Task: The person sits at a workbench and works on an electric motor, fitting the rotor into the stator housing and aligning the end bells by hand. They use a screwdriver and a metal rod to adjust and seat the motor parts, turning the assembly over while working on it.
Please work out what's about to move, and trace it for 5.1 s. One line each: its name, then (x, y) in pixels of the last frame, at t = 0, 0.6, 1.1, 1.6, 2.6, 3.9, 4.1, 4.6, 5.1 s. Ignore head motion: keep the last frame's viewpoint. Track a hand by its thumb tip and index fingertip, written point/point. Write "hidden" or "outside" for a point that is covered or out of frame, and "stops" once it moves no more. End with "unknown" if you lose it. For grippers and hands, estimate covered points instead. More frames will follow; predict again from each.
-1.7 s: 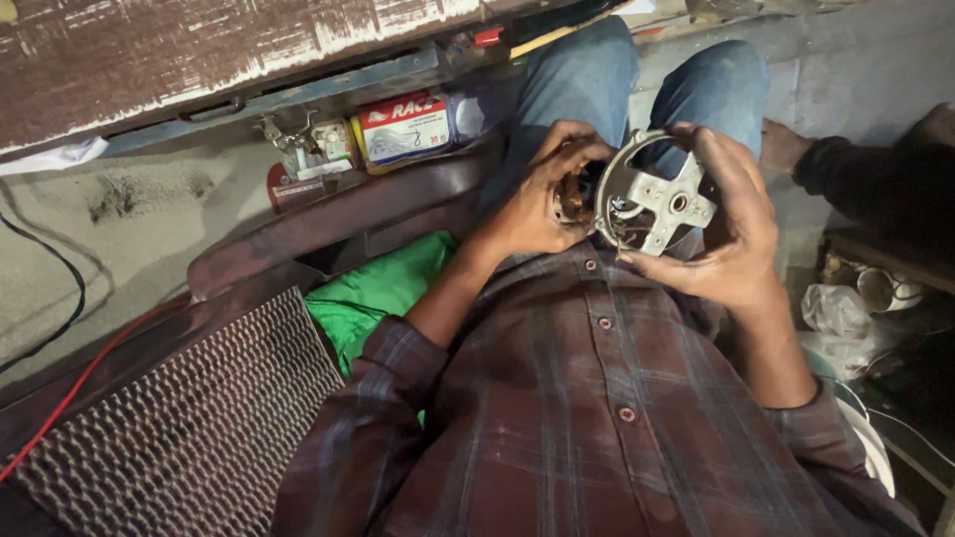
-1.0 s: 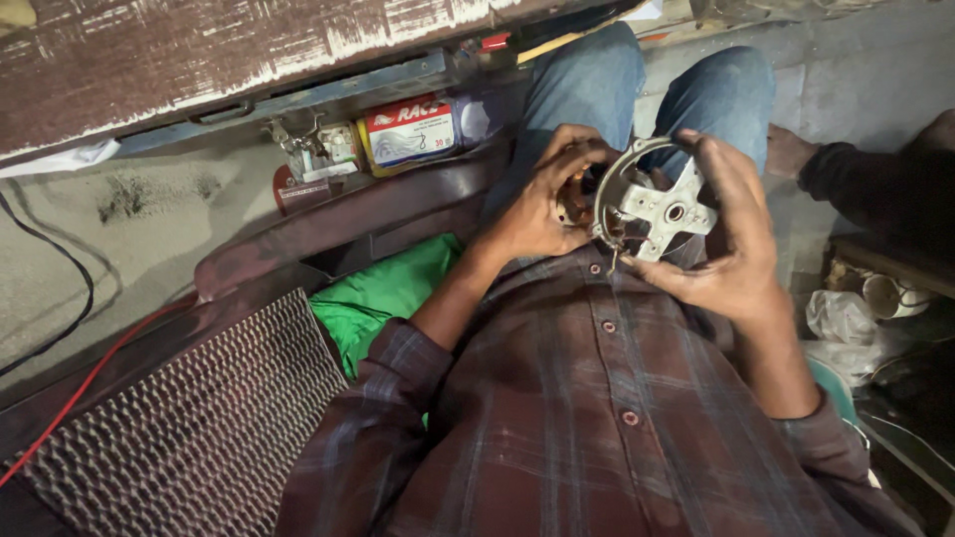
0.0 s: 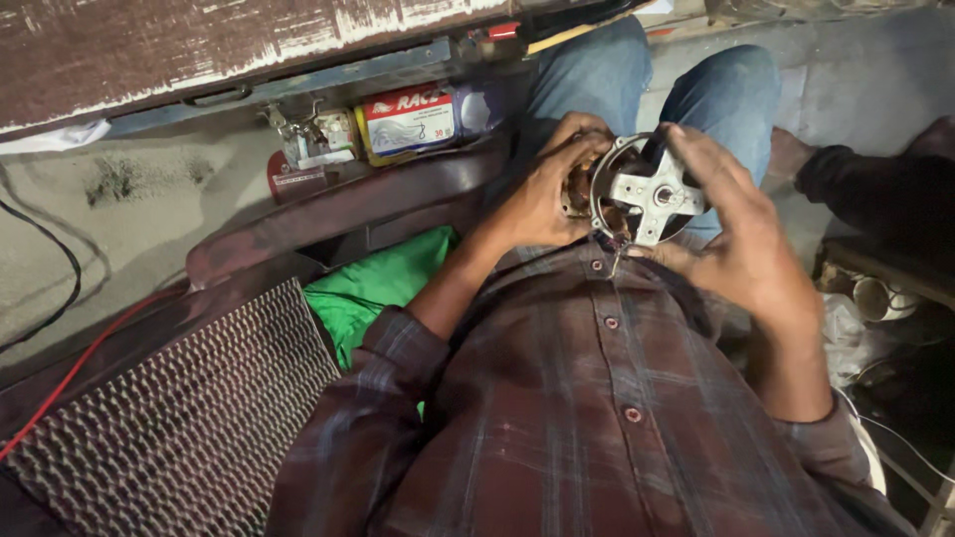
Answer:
electric motor stator with rotor shaft and wires: (585, 185) (601, 185) (593, 164) (660, 144) outside (728, 92) (738, 98) (700, 115) (662, 109)
silver end bell with wire opening: (649, 191) (645, 179) (639, 151) (750, 116) outside (829, 86) (842, 85) (797, 84) (740, 79)
left hand: (609, 219)/(615, 140) (619, 225)/(630, 99) (616, 212)/(612, 85) (695, 208)/(685, 64) unknown
right hand: (640, 251)/(674, 130) (637, 237)/(670, 126) (618, 215)/(670, 90) (676, 254)/(840, 47) (732, 234)/outside (700, 212)/outside (730, 203)/outside (698, 194)/outside (678, 145)/outside

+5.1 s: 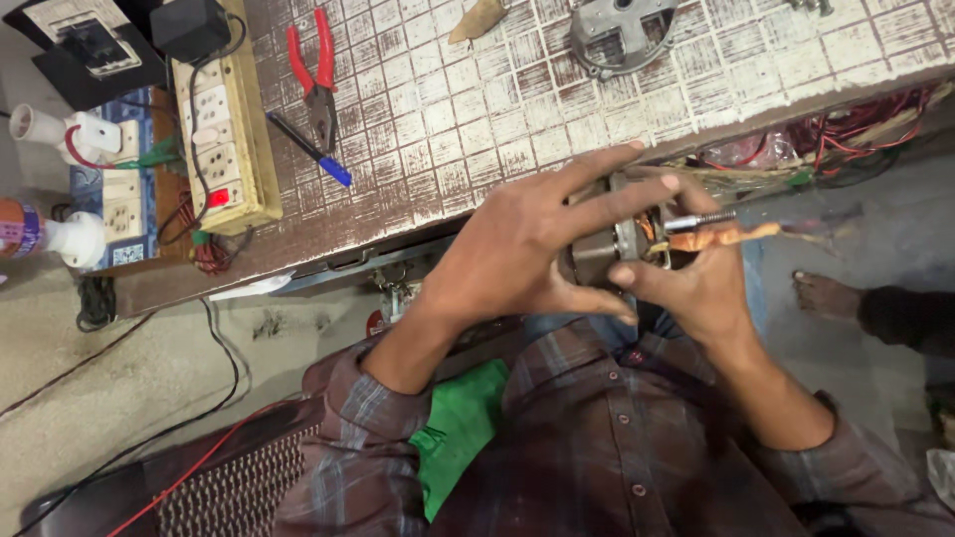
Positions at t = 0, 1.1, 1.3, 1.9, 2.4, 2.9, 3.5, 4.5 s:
electric motor stator with rotor shaft and wires: (597, 251) (584, 272) (585, 274) (562, 279) (563, 176) (530, 101) (545, 107) (567, 164)
silver end bell with wire opening: (639, 231) (594, 224) (594, 227) (564, 235) (558, 131) (498, 76) (508, 90) (548, 132)
left hand: (628, 329)/(664, 182) (618, 344)/(571, 180) (630, 344)/(569, 204) (613, 346)/(500, 212) (605, 239)/(475, 98) (574, 151)/(405, 59) (559, 163)/(417, 81) (545, 199)/(518, 131)
right hand: (617, 272)/(640, 183) (610, 309)/(635, 196) (612, 307)/(629, 194) (599, 307)/(592, 206) (595, 211)/(582, 99) (578, 122)/(537, 33) (593, 104)/(574, 68) (536, 208)/(599, 84)

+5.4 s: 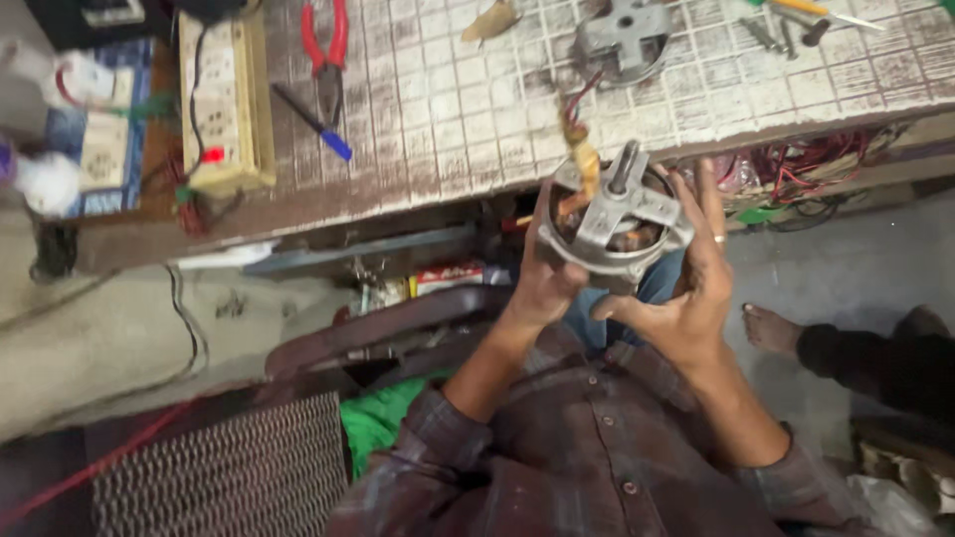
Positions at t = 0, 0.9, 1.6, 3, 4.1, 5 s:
electric motor stator with rotor shaft and wires: (615, 246) (647, 286) (537, 96) (530, 101) (525, 91) (499, 98)
silver end bell with wire opening: (615, 206) (665, 244) (522, 60) (497, 83) (495, 69) (460, 77)
grey metal end bell: (624, 40) (624, 40) (624, 40) (633, 52) (666, 221) (619, 147)
left hand: (575, 276)/(577, 169) (606, 395)/(558, 240) (535, 150)/(481, 61) (550, 157)/(461, 73) (538, 113)/(508, 36) (484, 104)/(470, 36)
right hand: (591, 305)/(683, 185) (642, 322)/(677, 253) (579, 129)/(574, 55) (613, 81)/(652, 22) (639, 277)/(755, 196) (589, 202)/(669, 112)

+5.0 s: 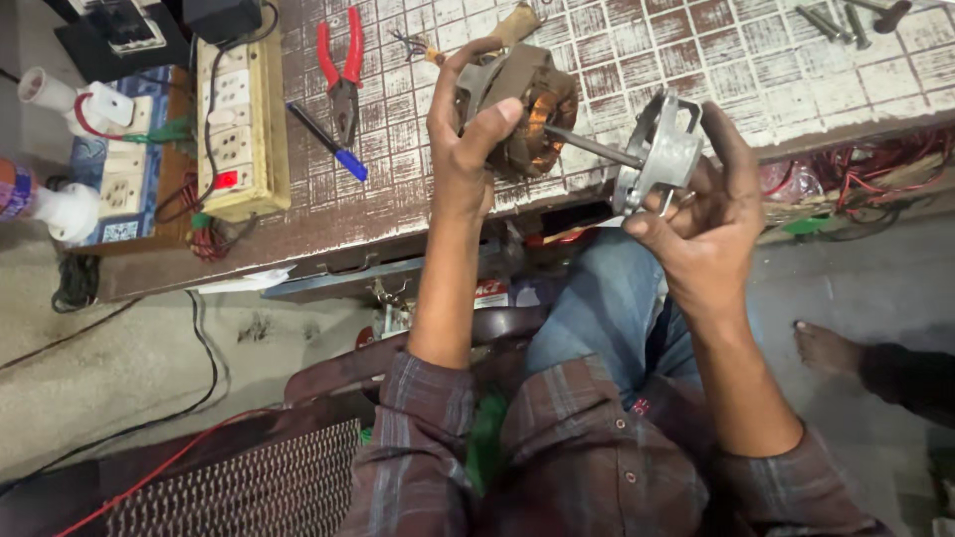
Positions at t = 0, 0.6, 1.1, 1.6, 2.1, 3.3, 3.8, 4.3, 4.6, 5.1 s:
electric motor stator with rotor shaft and wires: (522, 107) (526, 103) (534, 100) (540, 101) (542, 95) (552, 90) (555, 89) (544, 93) (553, 78) (533, 84)
silver end bell with wire opening: (480, 87) (484, 85) (487, 85) (494, 84) (498, 81) (506, 79) (506, 78) (508, 84) (511, 80) (510, 54)
grey metal end bell: (660, 154) (682, 148) (657, 144) (642, 143) (596, 126) (579, 117) (586, 112) (584, 116) (597, 100) (555, 121)
left hand: (507, 113)/(491, 43) (517, 107)/(499, 45) (527, 104)/(502, 47) (530, 96)/(511, 37) (534, 93)/(518, 43) (538, 79)/(528, 48) (540, 80)/(537, 61) (550, 89)/(541, 55) (596, 127)/(528, 28) (560, 163)/(479, 46)
right hand: (626, 217)/(716, 113) (661, 215)/(725, 109) (606, 214)/(720, 113) (603, 215)/(699, 100) (575, 196)/(631, 71) (581, 180)/(596, 68) (586, 177)/(606, 63) (580, 169)/(582, 56) (576, 165)/(592, 46) (570, 196)/(611, 50)

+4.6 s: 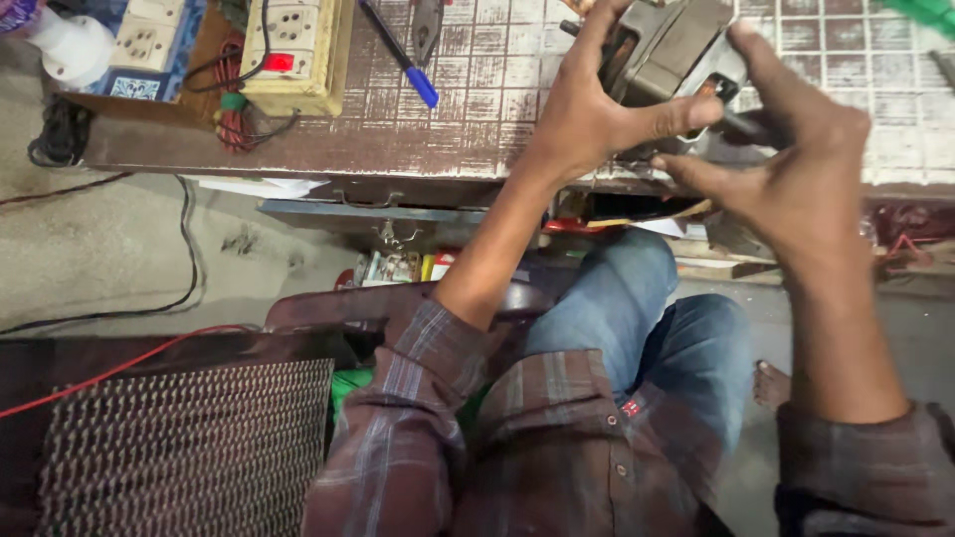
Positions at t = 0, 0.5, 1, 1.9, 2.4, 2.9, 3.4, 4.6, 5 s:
electric motor stator with rotor shaft and wires: (679, 52) (647, 54) (618, 84) (624, 91) (629, 97) (618, 102) (614, 104) (619, 112) (607, 111)
silver end bell with wire opening: (633, 42) (635, 14) (621, 45) (628, 53) (633, 58) (590, 70) (590, 75) (582, 98) (571, 97)
grey metal end bell: (713, 90) (654, 102) (616, 131) (620, 135) (626, 139) (643, 135) (640, 136) (661, 133) (649, 130)
left hand: (714, 116)/outside (644, 147)/outside (596, 182)/(600, 21) (612, 177)/(615, 26) (615, 182)/(606, 35) (652, 157)/(577, 32) (652, 160)/(575, 42) (672, 168)/(571, 68) (662, 174)/(560, 73)
right hand: (666, 153)/(739, 28) (648, 183)/(743, 41) (635, 177)/(668, 17) outside (762, 6)/outside (681, 216)/(703, 194) (690, 215)/(681, 202) (704, 172)/(702, 152) (868, 77)/(865, 61)

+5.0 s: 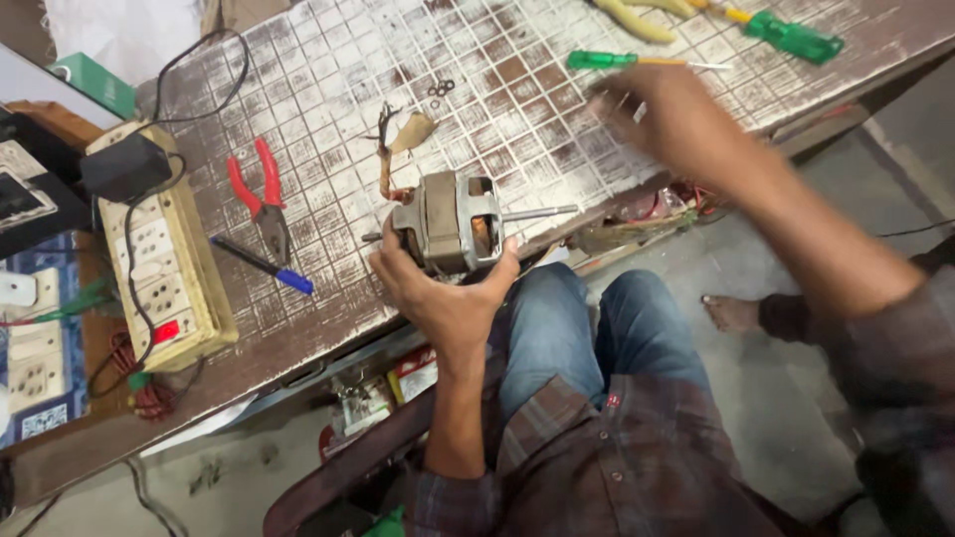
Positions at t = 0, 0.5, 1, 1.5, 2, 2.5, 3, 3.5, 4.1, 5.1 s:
electric motor stator with rotor shaft and wires: (442, 222) (412, 223) (395, 234) (408, 224) (406, 221) (408, 219) (449, 227) (420, 229) (483, 243) (546, 329)
silver end bell with wire opening: (410, 227) (385, 223) (382, 225) (378, 227) (376, 224) (379, 223) (414, 231) (389, 223) (444, 241) hidden
grey metal end bell: (479, 219) (452, 222) (414, 233) (450, 213) (447, 212) (448, 210) (485, 224) (459, 224) (515, 239) hidden
yellow-handled long-nose pliers: (634, 15) outside outside (617, 213) (564, 191) (552, 183) (578, 259) (582, 206) (580, 276) (619, 381)
left hand: (508, 242)/(392, 216) (482, 250)/(386, 219) (455, 259)/(372, 208) (483, 237)/(381, 210) (476, 234)/(381, 202) (475, 235)/(379, 204) (510, 245)/(388, 219) (473, 256)/(408, 198) (527, 262)/(411, 232) (542, 356)/(543, 349)
right hand: (594, 113)/(588, 101) (585, 51)/outside (597, 18)/outside (615, 280)/(599, 215) (613, 219)/(592, 131) (595, 187)/(579, 138) (586, 327)/(582, 275) (603, 187)/(596, 134) (592, 347)/(575, 300) (610, 421)/(562, 400)

